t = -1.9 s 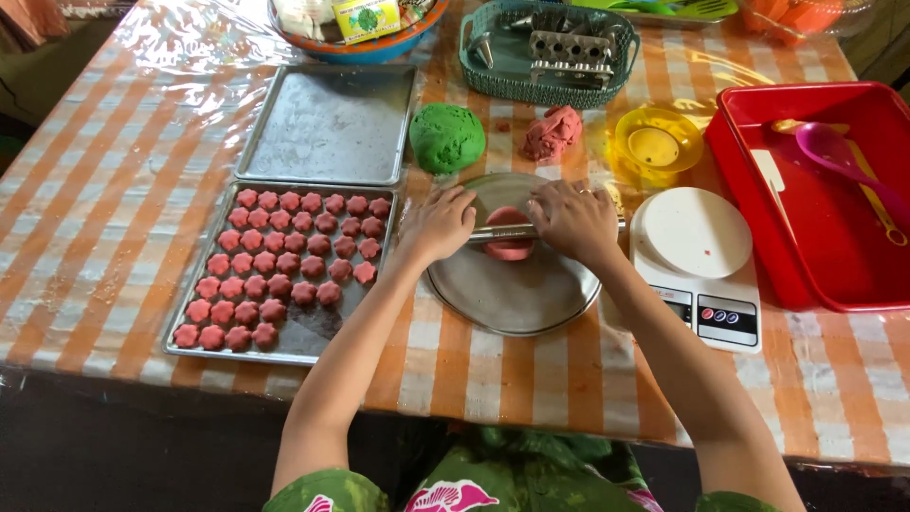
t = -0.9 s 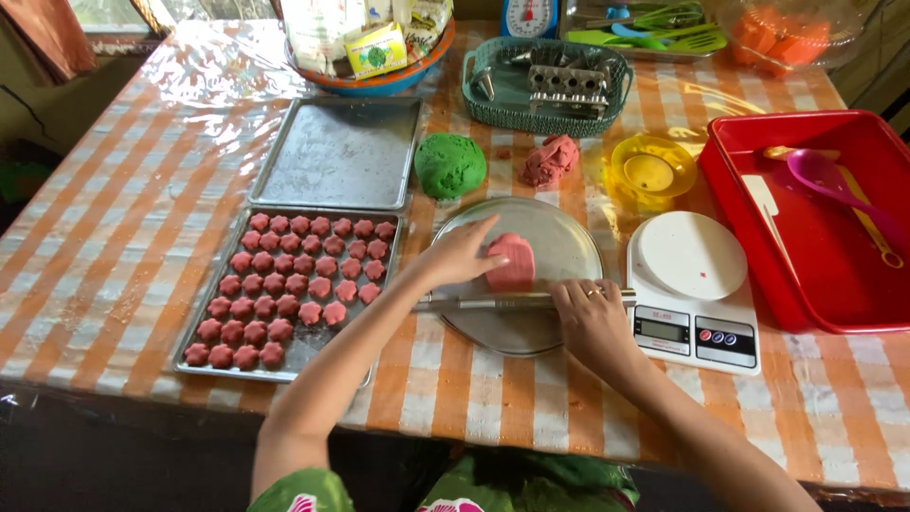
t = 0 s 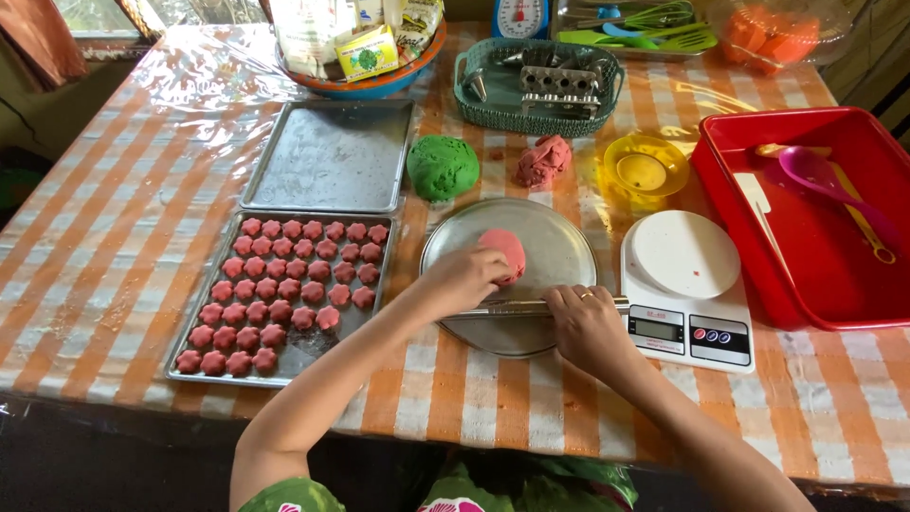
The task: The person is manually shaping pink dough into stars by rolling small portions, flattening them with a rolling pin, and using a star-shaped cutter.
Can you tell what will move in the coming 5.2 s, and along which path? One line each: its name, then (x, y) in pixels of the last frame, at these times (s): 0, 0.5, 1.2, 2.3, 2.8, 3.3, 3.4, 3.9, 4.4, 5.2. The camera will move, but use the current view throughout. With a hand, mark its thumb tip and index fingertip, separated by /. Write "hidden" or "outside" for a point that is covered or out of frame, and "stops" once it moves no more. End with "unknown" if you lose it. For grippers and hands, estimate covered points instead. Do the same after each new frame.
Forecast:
steel rolling pin: (512, 307) (503, 242) (503, 242) (509, 301) (512, 321) (510, 295) (509, 286) (507, 267) (508, 285) (510, 321)
flattened pink dough piece: (500, 256) (500, 257) (503, 271) (509, 297) (509, 300) (510, 299) (509, 297) (508, 299) (507, 300) (507, 311)
round metal plate: (508, 276) (507, 277) (512, 291) (513, 315) (514, 317) (519, 316) (517, 314) (515, 314) (514, 315) (513, 324)
left hand: (493, 285)/(501, 277) (477, 225)/(467, 226) (469, 219)/(462, 218) (484, 392)/(482, 293) (486, 396)/(484, 333) (500, 327)/(483, 289) (494, 300)/(482, 280) (478, 217)/(465, 207) (496, 276)/(477, 258) (503, 406)/(481, 309)
right hand: (558, 315)/(553, 303) (534, 257)/(537, 238) (520, 215)/(528, 206) (538, 396)/(532, 285) (548, 396)/(540, 330) (529, 279)/(531, 250) (525, 269)/(525, 228) (526, 217)/(539, 183) (522, 259)/(528, 235) (528, 336)/(532, 293)

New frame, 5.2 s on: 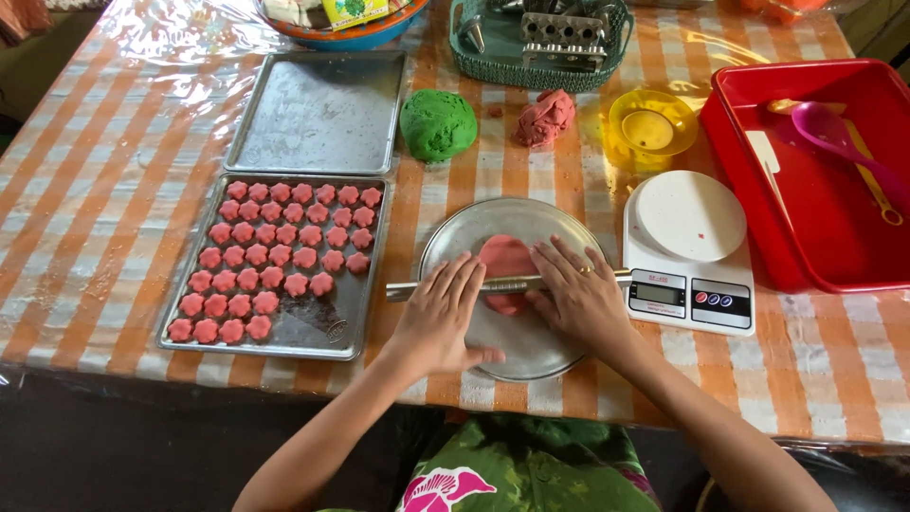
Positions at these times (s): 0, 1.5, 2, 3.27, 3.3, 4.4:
steel rolling pin: (509, 284) (514, 330) (512, 333) (512, 245) (510, 245) (508, 255)
flattened pink dough piece: (506, 274) (505, 277) (505, 231) (500, 255) stops
left hand: (502, 369)/(479, 272) (513, 242)/(510, 231) (507, 226)/(516, 207) (494, 251)/(479, 222) stops
right hand: (527, 299)/(532, 256) (552, 315)/(545, 308) (548, 310)/(539, 306) (544, 254)/(548, 241) (544, 256)/(547, 240) (514, 229)/(519, 198)

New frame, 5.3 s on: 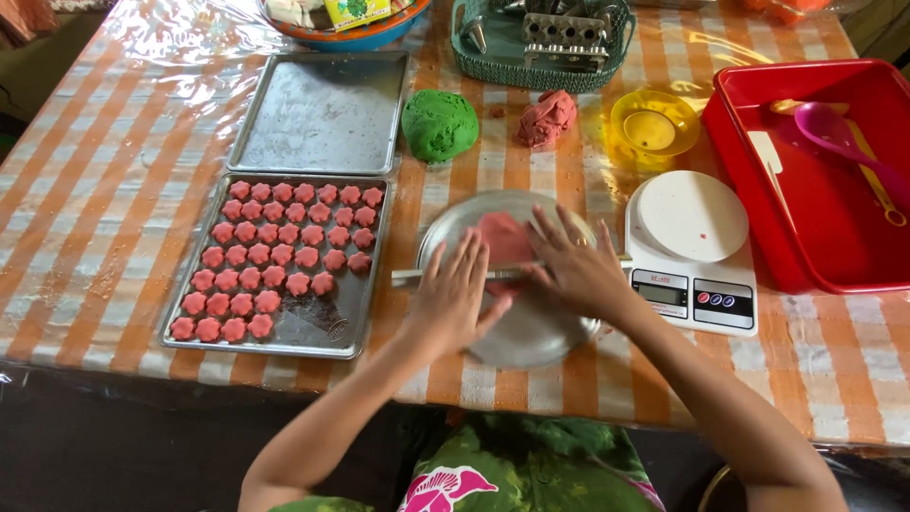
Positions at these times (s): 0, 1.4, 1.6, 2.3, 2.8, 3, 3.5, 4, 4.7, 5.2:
steel rolling pin: (512, 270) (510, 212) (510, 224) (515, 255) (511, 278) (504, 293) (503, 293) (503, 294) (510, 218) (508, 204)
flattened pink dough piece: (503, 253) (502, 222) (503, 221) (502, 223) (504, 227) (505, 226) (508, 215) (504, 217) stops
round metal plate: (509, 277) (511, 247) stops
left hand: (509, 304)/(485, 247) (479, 194)/(468, 168) (482, 212)/(468, 193) (477, 277)/(477, 243) (506, 202)/(502, 181) (514, 198)/(507, 186) (513, 191)/(507, 178) (505, 253)/(502, 254) (489, 206)/(479, 196) (472, 159)/(472, 143)
right hand: (525, 270)/(525, 227) (519, 176)/(533, 137) (522, 198)/(532, 164) (534, 263)/(537, 226) (547, 278)/(547, 268) (529, 298)/(537, 285) (525, 297)/(536, 278) (527, 295)/(532, 277) (537, 227)/(543, 203) (520, 135)/(539, 117)

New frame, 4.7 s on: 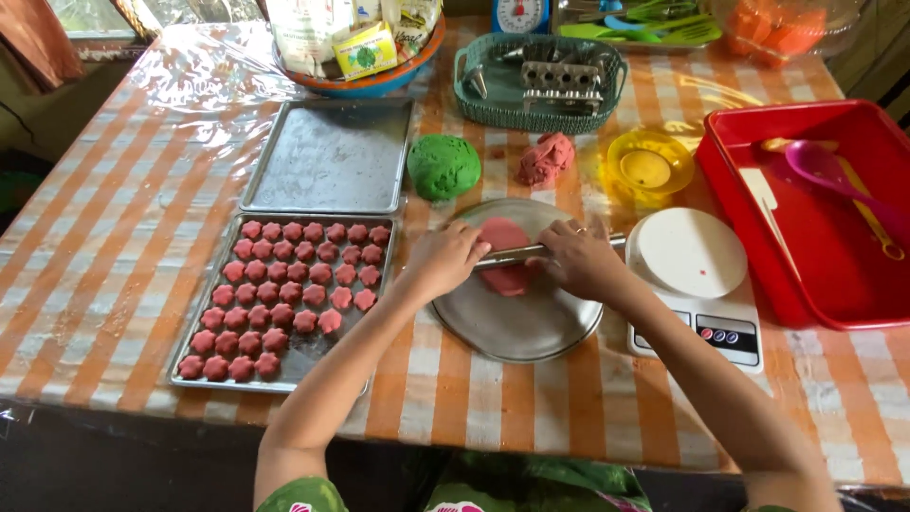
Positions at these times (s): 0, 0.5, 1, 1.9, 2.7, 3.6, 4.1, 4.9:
steel rolling pin: (512, 255) (510, 242) (513, 259) (513, 277) (508, 245) (518, 305) (520, 308) (513, 330)
left hand: (491, 244)/(481, 234) (475, 199)/(474, 184) (489, 237)/(482, 218) (510, 291)/(482, 248) (480, 201)/(466, 181) (494, 331)/(486, 287) (515, 223)/(508, 218) (514, 231)/(515, 222)
right hand: (538, 263)/(544, 240) (520, 177)/(537, 159) (523, 231)/(529, 195) (518, 245)/(530, 202) (515, 188)/(526, 147) (537, 318)/(549, 286) (541, 322)/(548, 296) (523, 342)/(548, 315)

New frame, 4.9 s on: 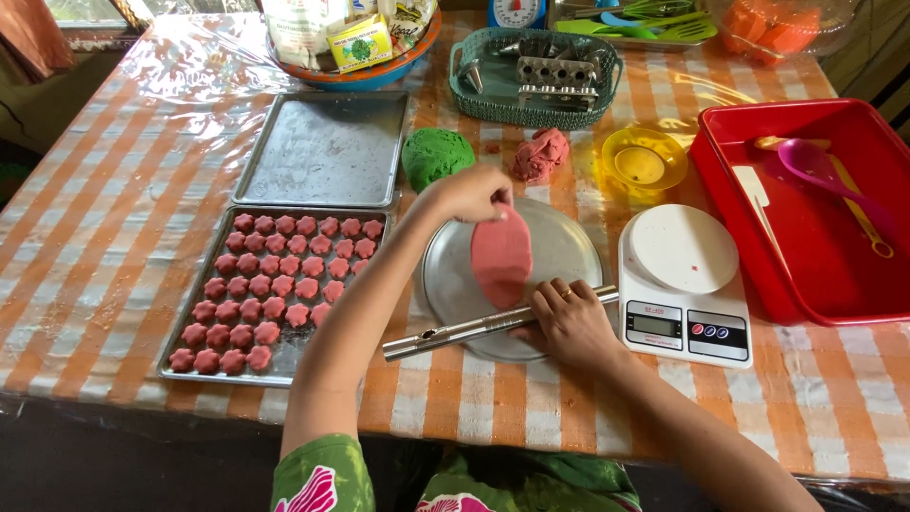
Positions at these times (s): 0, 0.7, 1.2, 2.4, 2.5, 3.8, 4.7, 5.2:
steel rolling pin: (502, 321) (501, 321) (492, 330) (510, 233) (509, 225) (512, 281) (499, 205) (501, 223)
round metal plate: (513, 277) (513, 277) (513, 277) (507, 264) (508, 263) (507, 271) (508, 257) (509, 255)
left hand: (504, 223)/(506, 214) (494, 283)/(503, 293) (498, 293)/(504, 295) (470, 166)/(470, 137) (468, 148)/(469, 133) (499, 300)/(494, 249) (459, 195)/(441, 220) (456, 236)/(451, 222)
right hand: (511, 333)/(537, 306) (507, 334)/(529, 305) (501, 336)/(525, 307) (509, 184)/(531, 144) (529, 158)/(546, 124) (538, 291)/(530, 249) (544, 182)/(563, 196) (555, 232)/(558, 220)

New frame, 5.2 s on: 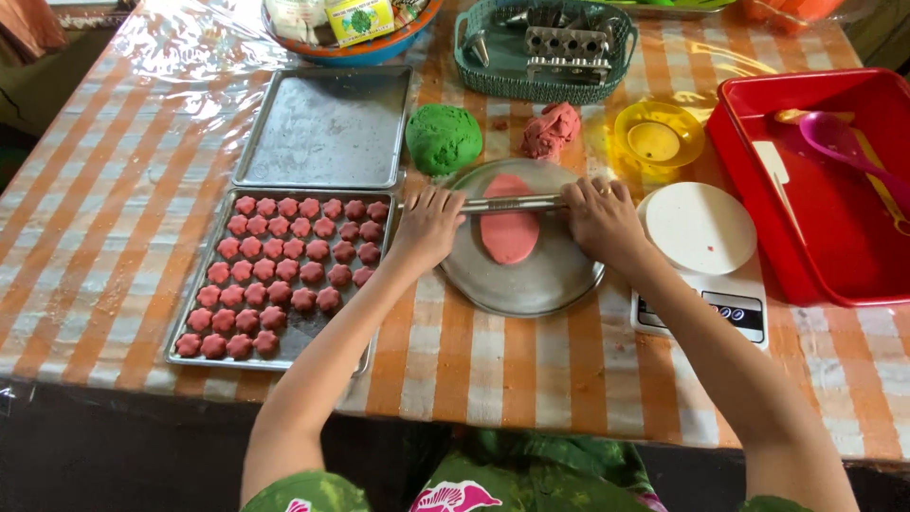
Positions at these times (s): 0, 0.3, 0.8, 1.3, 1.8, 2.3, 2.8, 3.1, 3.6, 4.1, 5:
steel rolling pin: (512, 203) (509, 243) (508, 229) (508, 213) (511, 229) (512, 249) (511, 263) (517, 253) (518, 271) (522, 294) hidden
flattened pink dough piece: (509, 219) (508, 255) (508, 262) (511, 254) (510, 253) (510, 254) (511, 254) (517, 247) stops
round metal plate: (520, 236) (518, 273) (519, 282) (522, 272) (522, 271) (520, 274) (520, 274) (525, 266) stops
left hand: (466, 217)/(460, 203) (451, 253)/(466, 228) (473, 217)/(447, 232) (458, 189)/(450, 214) (468, 220)/(453, 227) (482, 322)/(462, 243) (474, 349)/(464, 266) (479, 337)/(473, 250) (476, 332)/(472, 273) (481, 337)/(485, 277) (507, 350)/(508, 307)
right hand: (568, 213)/(571, 200) (577, 257)/(567, 224) (540, 207)/(568, 228) (549, 185)/(565, 203) (549, 223)/(563, 218) (542, 322)/(555, 234) (547, 353)/(558, 257) (556, 352)/(560, 240) (564, 343)/(563, 262) (582, 332)/(567, 298) (803, 209)/(803, 238)

